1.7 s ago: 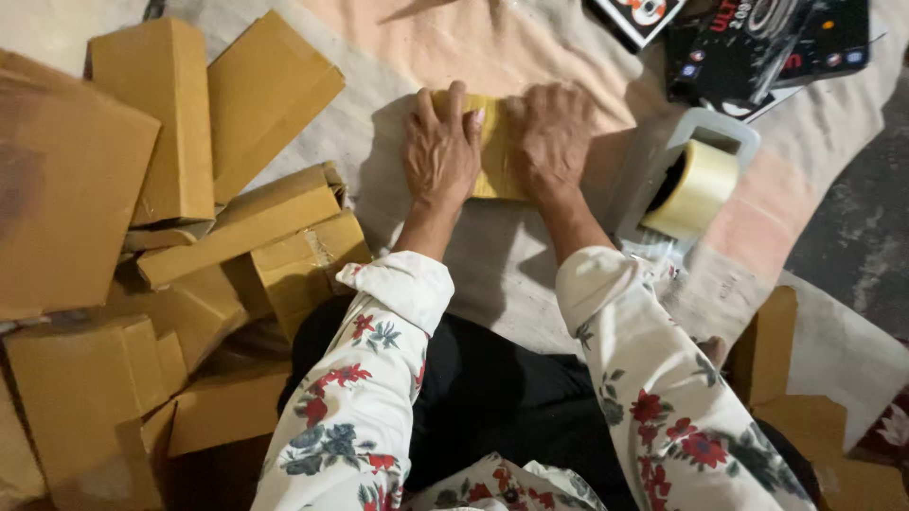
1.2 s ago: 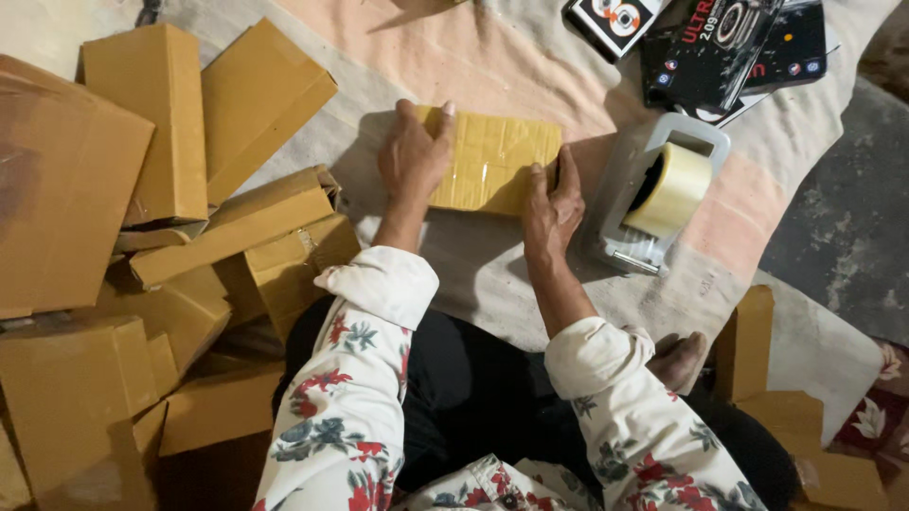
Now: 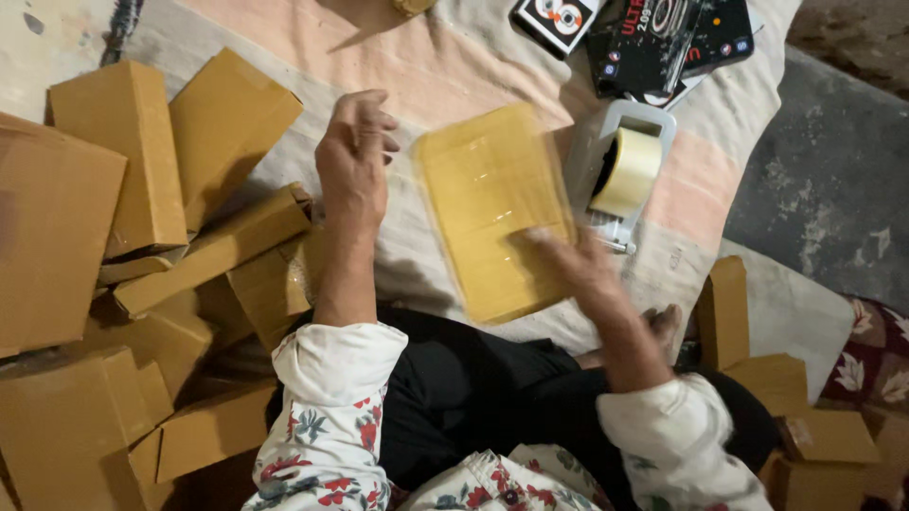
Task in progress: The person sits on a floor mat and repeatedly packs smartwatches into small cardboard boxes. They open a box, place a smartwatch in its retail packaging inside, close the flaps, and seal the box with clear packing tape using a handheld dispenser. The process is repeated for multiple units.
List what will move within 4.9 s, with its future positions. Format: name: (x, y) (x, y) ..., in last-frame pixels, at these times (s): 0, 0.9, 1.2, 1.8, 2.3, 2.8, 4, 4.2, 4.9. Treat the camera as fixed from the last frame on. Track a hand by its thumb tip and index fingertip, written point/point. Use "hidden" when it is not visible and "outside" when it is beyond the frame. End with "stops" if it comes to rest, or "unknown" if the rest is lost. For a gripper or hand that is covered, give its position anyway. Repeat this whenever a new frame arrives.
white smartwatch box tray: (562, 17) (562, 17) (562, 17) outside (462, 186) (480, 170) (562, 94) (547, 107) (555, 189)
black ULTRA smartwatch box lid: (537, 35) (537, 35) (537, 35) (484, 106) (445, 159) (465, 188) (389, 164) stops
left hand: (385, 105)/(388, 102) (421, 123)/(411, 136) (435, 149)/(418, 152) (432, 137)/(419, 141) (471, 186)/(450, 188) (474, 173)/(454, 187) (464, 162)/(464, 144) (402, 138)/(477, 134) (465, 155)/(486, 185)
right hand: (543, 236)/(537, 225) (736, 254)/(734, 259) (651, 176)/(646, 178) (487, 30)/outside (459, 248)/(482, 196) (477, 221)/(496, 186) (561, 175)/(572, 141) (531, 185)/(551, 156) (518, 248)/(606, 170)

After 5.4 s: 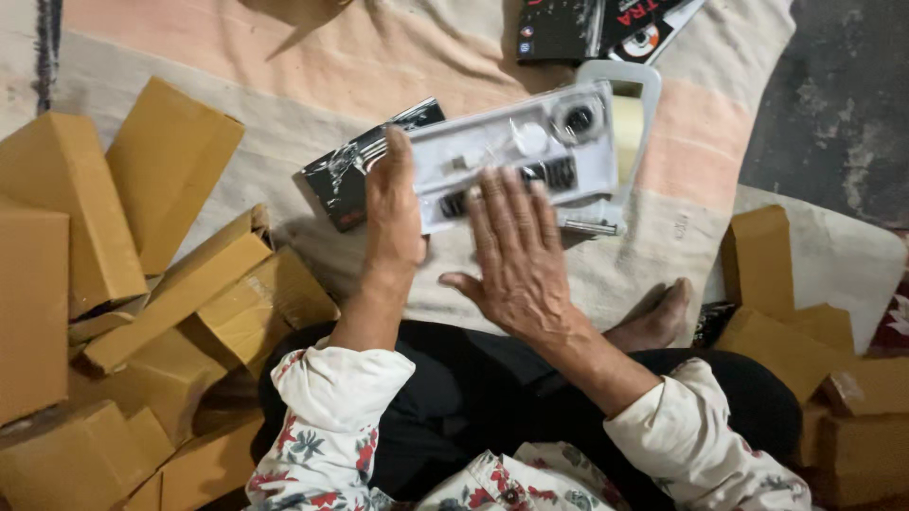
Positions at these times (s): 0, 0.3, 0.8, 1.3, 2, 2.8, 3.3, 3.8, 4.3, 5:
white smartwatch box tray: (508, 156) (497, 158) (521, 190) (523, 193) (521, 194) (536, 180) (556, 152) (515, 176) (504, 230) hidden
black ULTRA smartwatch box lid: (366, 163) (366, 163) (366, 163) (366, 163) (366, 163) (366, 163) (397, 153) (378, 103) (499, 170) (561, 136)
left hand: (390, 135)/(442, 162) (386, 134)/(438, 150) (396, 137)/(444, 138) (392, 135)/(446, 185) (389, 141)/(443, 188) (419, 154)/(449, 163) (427, 181)/(367, 110) (408, 151)/(340, 73) (496, 248)/(484, 132) (508, 191)/(416, 83)
right hand: (442, 270)/(480, 181) (442, 280)/(474, 202) (649, 172)/(621, 185) (644, 182)/(612, 193) (641, 185)/(615, 196) (591, 213)/(595, 178) (573, 201)/(582, 184) (531, 214)/(539, 198) (507, 231)/(517, 212) (609, 179)/(596, 164)

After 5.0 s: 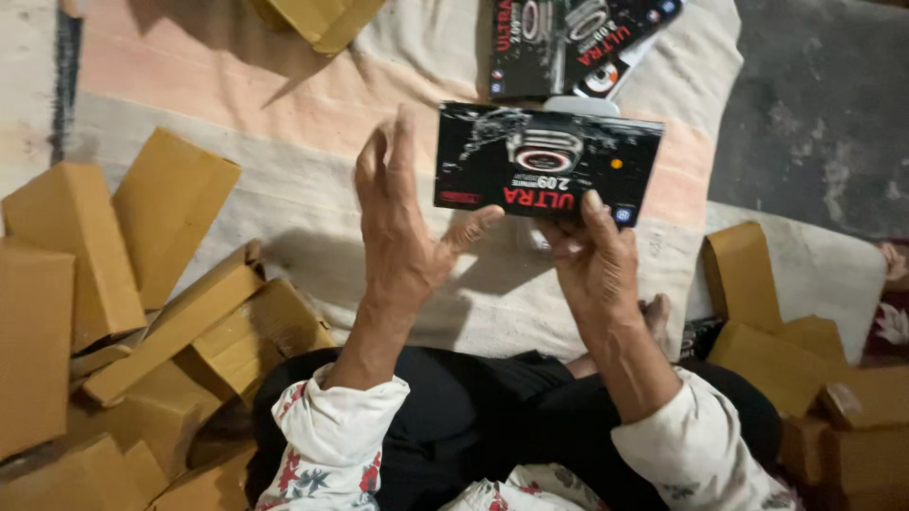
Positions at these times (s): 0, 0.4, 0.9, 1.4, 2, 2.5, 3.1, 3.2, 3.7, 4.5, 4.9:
black ULTRA smartwatch box lid: (547, 163) (475, 242) (467, 200) (478, 186) stops
small brown cardboard box: (173, 210) (173, 210) (173, 210) (173, 210) (173, 210) (173, 210) (173, 210) (160, 173) (240, 195) (372, 193) (454, 244)
left hand: (493, 217)/(399, 125) (422, 216)/(424, 184) (440, 186)/(446, 185) (418, 168)/(404, 158) (423, 166)/(400, 151) (423, 163)/(399, 147) (241, 168)/(173, 114) (169, 166)/(111, 134) (224, 194)/(193, 158) (304, 201)/(295, 171) (425, 289)/(426, 286)
right hand: (591, 203)/(579, 189) (527, 225)/(519, 221) (487, 250)/(484, 241) (433, 328)/(422, 337) (477, 250)/(465, 254) (476, 250)/(464, 252) (477, 254)/(466, 258) (481, 252)/(470, 255) (516, 242)/(505, 222) (477, 258)/(470, 229) (630, 206)/(568, 167)

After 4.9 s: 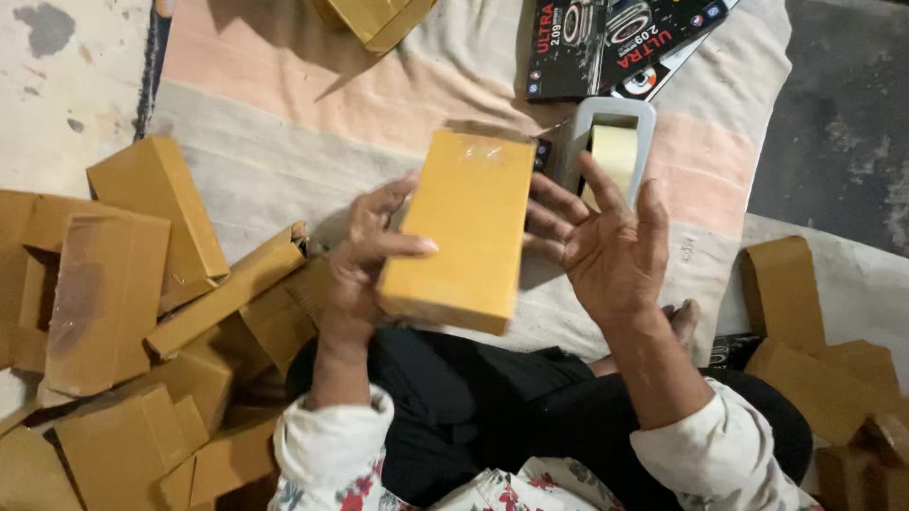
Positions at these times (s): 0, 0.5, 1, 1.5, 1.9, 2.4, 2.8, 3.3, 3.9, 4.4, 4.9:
black ULTRA smartwatch box lid: (541, 153) (541, 153) (541, 153) (541, 153) (494, 212) (618, 40) (525, 154) (400, 207) (480, 202) hidden hidden
small brown cardboard box: (462, 227) (503, 217) (477, 248) (436, 242) (403, 215) (425, 222) (424, 247) (427, 248) (476, 258) (479, 264) (482, 271)
left hand: (433, 269)/(433, 264) (431, 226)/(420, 167) (441, 209)/(436, 192) (388, 193)/(408, 174) (350, 177)/(359, 156) (384, 169)/(402, 154) (388, 165)/(414, 159) (396, 160)/(409, 171) (458, 191)/(465, 185) (470, 189)/(442, 160) (476, 190)/(474, 198)
right hand: (635, 196)/(579, 160) (508, 248)/(521, 197) (525, 225)/(511, 219) (514, 203)/(508, 197) (505, 199)/(525, 133) (697, 82)/(714, 62) (606, 105)/(617, 85) (439, 221)/(424, 189) (502, 235)/(525, 192) (499, 225)/(519, 189) (496, 227)/(523, 195)

